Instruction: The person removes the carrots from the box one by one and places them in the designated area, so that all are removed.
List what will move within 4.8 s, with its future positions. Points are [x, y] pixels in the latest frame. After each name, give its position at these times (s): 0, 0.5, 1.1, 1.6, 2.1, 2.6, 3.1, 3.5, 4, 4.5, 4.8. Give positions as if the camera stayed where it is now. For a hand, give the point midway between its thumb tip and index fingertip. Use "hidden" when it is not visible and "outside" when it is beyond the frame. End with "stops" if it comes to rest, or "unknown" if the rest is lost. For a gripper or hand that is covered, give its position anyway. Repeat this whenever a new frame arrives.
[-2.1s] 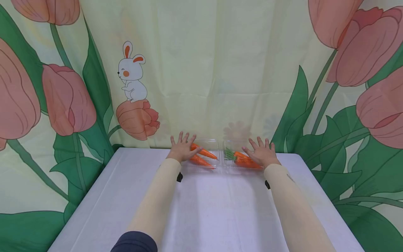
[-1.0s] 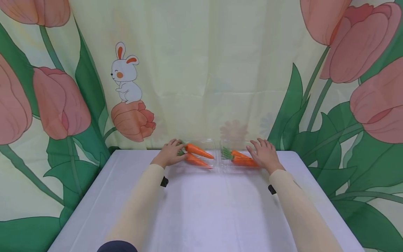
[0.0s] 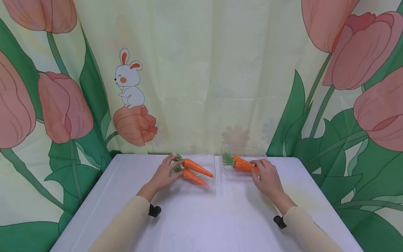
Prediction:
clear plastic clamshell box: [195, 174] [196, 182] [204, 194] [207, 199] stops
orange toy carrot: [195, 167] [196, 176] [206, 188] [210, 191] [211, 191] [211, 191] [211, 193] [211, 193] [210, 192] stops
orange toy carrot: [193, 178] [194, 188] [203, 200] [208, 205] [209, 205] [208, 205] [208, 207] stops
left hand: [185, 168] [185, 178] [191, 192] [184, 206] [184, 208] [183, 210] [181, 213] [181, 217] [181, 221] [181, 222] [170, 211]
right hand: [254, 168] [241, 187] [235, 203] [240, 208] [243, 213] [242, 216] [241, 219] [242, 218] [239, 222] stops

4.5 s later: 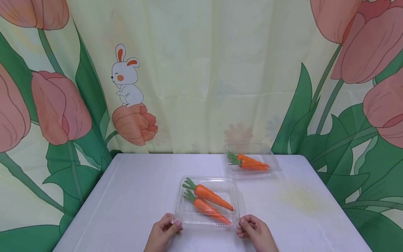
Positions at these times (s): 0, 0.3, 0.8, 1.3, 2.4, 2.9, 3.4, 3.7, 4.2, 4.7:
clear plastic clamshell box: [207, 203] [207, 202] [206, 204] [205, 204] [205, 198] stops
left hand: [182, 224] [171, 213] [177, 206] [175, 202] [176, 174] [177, 172] [176, 175] [179, 178] [178, 179] [174, 183]

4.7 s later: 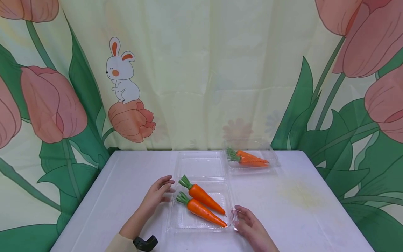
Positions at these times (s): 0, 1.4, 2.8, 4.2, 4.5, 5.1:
orange toy carrot: [204, 197] [204, 197] [203, 196] [201, 194] [202, 189] [210, 183]
left hand: [173, 181] [172, 204] stops
right hand: [236, 214] [215, 189] [200, 195] [200, 190] [202, 184] [210, 175]

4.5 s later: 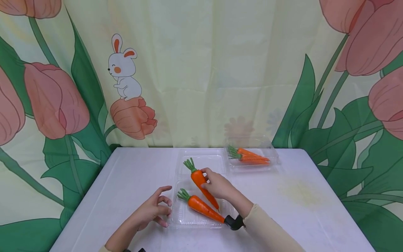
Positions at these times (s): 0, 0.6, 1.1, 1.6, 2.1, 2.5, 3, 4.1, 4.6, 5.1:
orange toy carrot: [203, 185] [210, 180] [222, 178] [234, 183] [243, 189] [245, 199] [245, 203] stops
right hand: [202, 181] [211, 172] [223, 167] [235, 172] [245, 179] [246, 189] [247, 193] [248, 190] [249, 187] [240, 183]

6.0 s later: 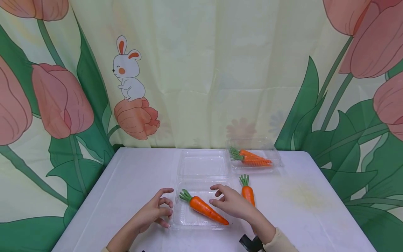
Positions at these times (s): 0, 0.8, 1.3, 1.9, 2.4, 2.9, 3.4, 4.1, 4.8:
orange toy carrot: [206, 209] [205, 209] [205, 209] [206, 209] [205, 206] [205, 200] [209, 195] [218, 194] [233, 195]
right hand: [211, 197] [198, 207] [199, 207] [200, 206] [200, 198] [203, 191] [208, 184] [218, 182] [234, 184]

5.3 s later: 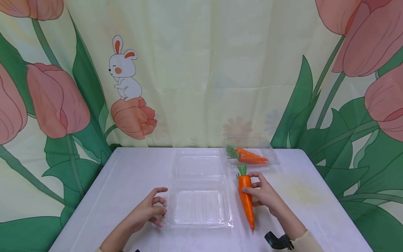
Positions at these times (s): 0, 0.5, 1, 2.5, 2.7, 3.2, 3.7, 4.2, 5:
clear plastic clamshell box: [198, 193] [196, 192] [191, 191] [190, 191] [190, 192] [185, 191] [173, 189] [159, 187] [144, 182]
clear plastic box with carrots: [250, 155] [250, 155] [250, 155] [250, 155] [250, 155] [249, 156] [240, 158] [228, 157] [212, 158]
orange toy carrot: [247, 197] [258, 201] [258, 203] stops
left hand: [168, 201] [165, 200] [159, 200] [226, 199] [226, 203] [219, 203] [204, 199] [189, 196] [183, 183]
right hand: [248, 184] [259, 188] [259, 192] [277, 166] [286, 160] [282, 164] [271, 163] [257, 163] [241, 166]

